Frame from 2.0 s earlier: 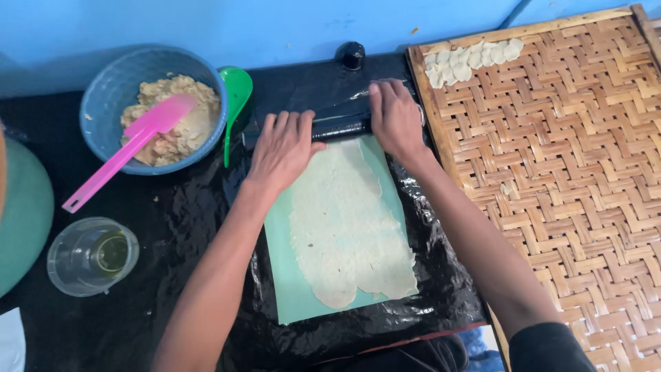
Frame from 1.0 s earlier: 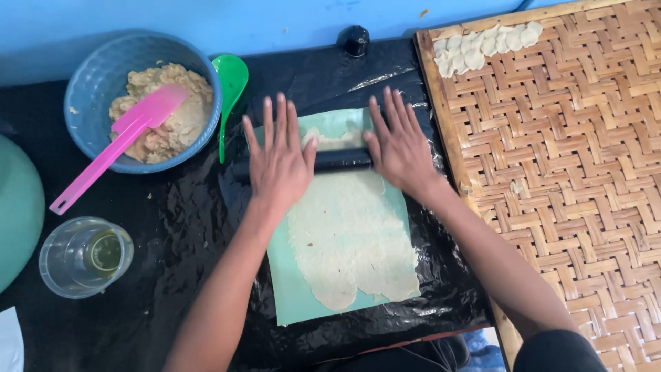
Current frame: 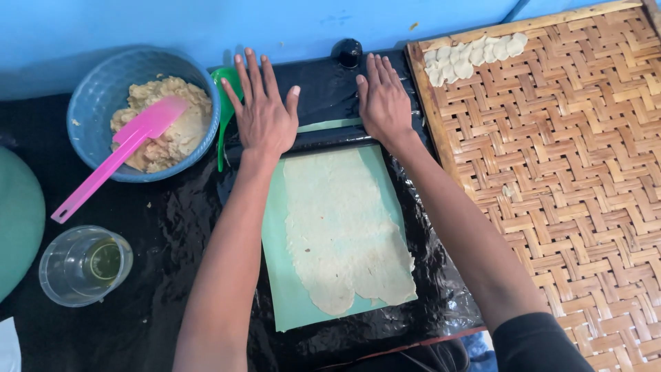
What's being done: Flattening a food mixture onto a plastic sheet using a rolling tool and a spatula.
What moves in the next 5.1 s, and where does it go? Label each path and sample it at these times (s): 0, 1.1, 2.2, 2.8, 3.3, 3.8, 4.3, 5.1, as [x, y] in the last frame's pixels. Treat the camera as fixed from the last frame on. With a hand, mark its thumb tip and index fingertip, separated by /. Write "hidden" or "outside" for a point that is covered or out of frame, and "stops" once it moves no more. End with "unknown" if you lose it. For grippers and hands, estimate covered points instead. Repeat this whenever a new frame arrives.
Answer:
black rolling pin: [322, 139] [318, 167] [318, 179] [324, 202] [339, 253] [338, 242] [328, 187] [332, 236]
left hand: [297, 88]/[262, 57] [303, 149]/[268, 120] [306, 170]/[274, 141] [306, 165]/[270, 138] [325, 283]/[307, 247] [307, 261]/[309, 229] [310, 164]/[280, 129] [331, 246]/[310, 208]
right hand: [362, 77]/[373, 55] [352, 140]/[361, 104] [342, 164]/[351, 123] [350, 146]/[361, 112] [380, 279]/[394, 226] [354, 303]/[352, 242] [352, 149]/[361, 113] [382, 220]/[382, 183]

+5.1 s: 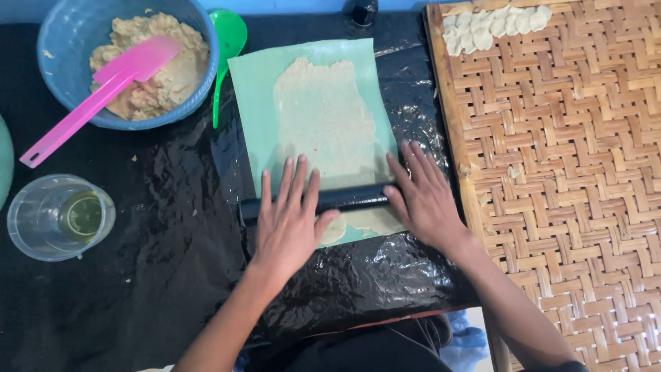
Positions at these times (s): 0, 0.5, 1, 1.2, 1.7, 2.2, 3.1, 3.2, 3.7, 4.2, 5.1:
black rolling pin: [335, 200] [331, 188] [256, 160] [258, 169] [239, 175] [213, 179] stops
pink spatula: [106, 93] [106, 93] [106, 93] [106, 93] [106, 93] [106, 93] [82, 77] [70, 77] [68, 97] [100, 107] [109, 101]
light green plastic sheet: [318, 143] [318, 143] [318, 143] [321, 150] [316, 174] stops
flattened dough: [328, 147] [328, 147] [328, 147] [332, 154] [327, 179] stops
left hand: [332, 212]/[313, 170] [319, 213]/[304, 178] [274, 207]/[238, 192] [272, 208]/[247, 202] [256, 211]/[228, 202] [185, 155]/[138, 136] [100, 80]/[79, 74] [97, 83]/[88, 76] [115, 88]/[80, 68] [147, 89]/[125, 95] [144, 88]/[135, 113]
right hand: [386, 189]/[390, 151] [424, 176]/[432, 153] [389, 86]/[396, 63] [360, 55]/[347, 22] [349, 77]/[327, 55] [320, 87]/[306, 57] [219, 109]/[183, 79] [218, 107]/[183, 79] [217, 113]/[184, 72] [195, 125]/[190, 68] [212, 110]/[201, 57]

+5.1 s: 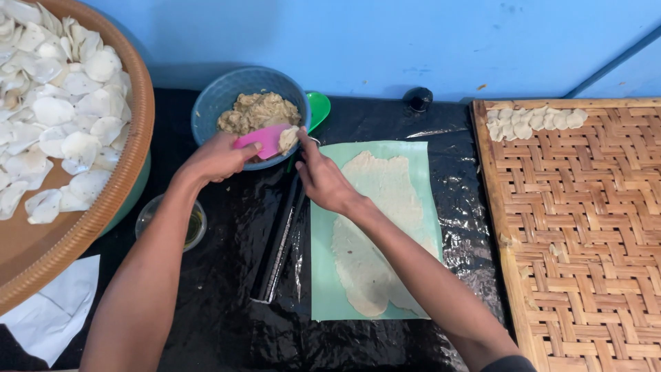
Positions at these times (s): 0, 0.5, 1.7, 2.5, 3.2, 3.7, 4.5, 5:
black rolling pin: [283, 222] [283, 222] [283, 222] [283, 222] [302, 215] [384, 232] [388, 263] [388, 244]
pink spatula: [233, 153] [271, 171] [384, 236] [242, 149] [252, 152] stops
small lump of dough: [289, 137] [331, 145] [456, 213] stops
left hand: [257, 147]/[246, 163] [285, 165]/[279, 180] [388, 245]/[381, 239] [246, 151]/[230, 147] [313, 236]/[289, 213] [372, 241]/[399, 214] [378, 292]/[398, 263] [400, 257]/[405, 227]
right hand: [301, 168]/[302, 129] [363, 157]/[364, 127] [442, 221]/[442, 212] [456, 228]/[451, 216] [448, 248]/[434, 230] [487, 208]/[478, 200] [452, 281]/[460, 244] [457, 236]/[460, 211]

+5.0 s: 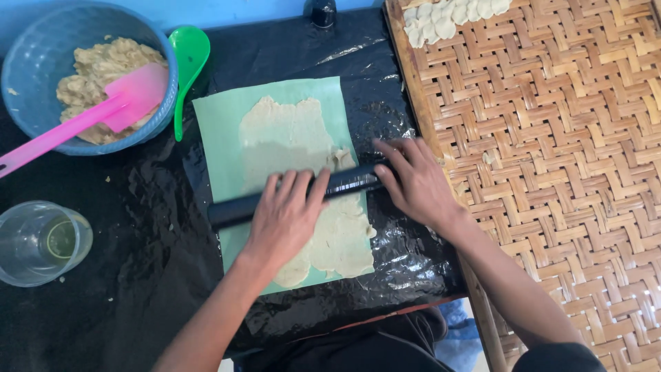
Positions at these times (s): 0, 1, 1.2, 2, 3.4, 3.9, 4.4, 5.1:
black rolling pin: [310, 192] [318, 218] [323, 222] [305, 176] [307, 195] [301, 183] [312, 184] [309, 212]
left hand: [323, 204]/[322, 171] [321, 241]/[322, 208] [325, 241]/[324, 210] [320, 184]/[311, 150] [336, 186]/[311, 149] [322, 151]/[292, 128] [332, 196]/[326, 164] [331, 257]/[320, 207]
right hand: [378, 169]/[378, 139] [393, 239]/[390, 208] [389, 229]/[388, 197] [371, 163]/[368, 126] [365, 140]/[367, 107] [367, 80]/[377, 65] [376, 148]/[384, 119] [374, 244]/[383, 202]

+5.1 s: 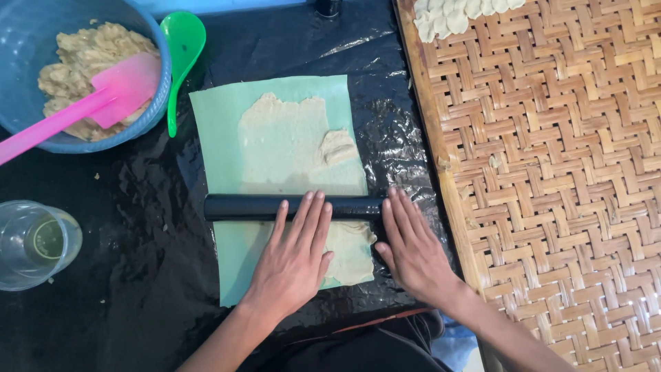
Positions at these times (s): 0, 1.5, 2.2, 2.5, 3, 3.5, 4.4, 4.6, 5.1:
black rolling pin: [312, 208] [283, 251] [326, 267] [311, 261] [288, 253] [303, 223] [319, 157] [312, 142] [320, 174]
left hand: [334, 255]/[324, 204] [305, 259]/[278, 225] [352, 268]/[325, 238] [327, 255]/[284, 223] [301, 280]/[265, 257] [303, 248]/[285, 212] [320, 148]/[296, 107] [314, 111]/[284, 69] [315, 196]/[299, 156]
right hand: [377, 243]/[389, 199] [369, 241]/[369, 229] [362, 222]/[349, 190] [320, 215]/[304, 173] [219, 187]/[197, 146] [386, 146]/[369, 119] [373, 128]/[377, 93] [368, 93]/[378, 58] [378, 173]/[391, 129]

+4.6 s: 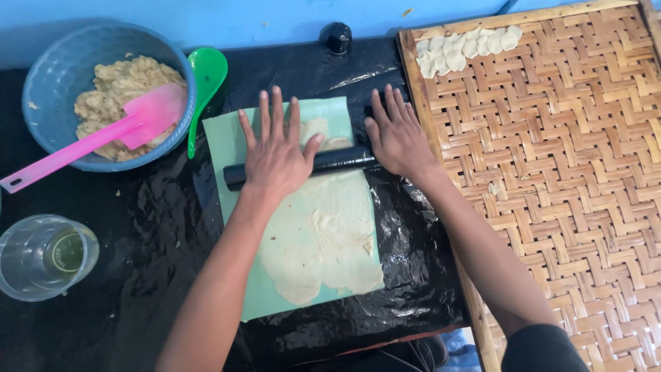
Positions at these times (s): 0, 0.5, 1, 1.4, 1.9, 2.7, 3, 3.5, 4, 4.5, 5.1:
black rolling pin: [317, 164] [325, 193] [329, 202] [313, 167] [319, 191] [302, 137] [308, 156] [332, 197] [324, 180] [326, 193] [321, 164]
light green plastic sheet: [293, 207] [293, 207] [293, 207] [293, 207] [293, 207] [288, 207] [288, 222] stops
flattened dough: [313, 212] [313, 212] [313, 212] [313, 212] [313, 212] [304, 209] [306, 227] stops
left hand: [321, 136]/[294, 100] [320, 214]/[306, 177] [323, 220]/[316, 192] [316, 150]/[285, 115] [310, 212]/[306, 182] [309, 122]/[281, 88] [311, 177]/[302, 143] [332, 216]/[325, 189] [332, 190]/[314, 152] [339, 231]/[325, 189] [336, 156]/[306, 120]
right hand: [369, 121]/[378, 91] [379, 193]/[390, 153] [384, 194]/[386, 166] [354, 140]/[359, 102] [367, 191]/[370, 154] [342, 107]/[335, 76] [340, 125]/[328, 108] [378, 196]/[382, 165] [374, 177]/[373, 143] [379, 210]/[382, 173] [362, 154]/[370, 114]

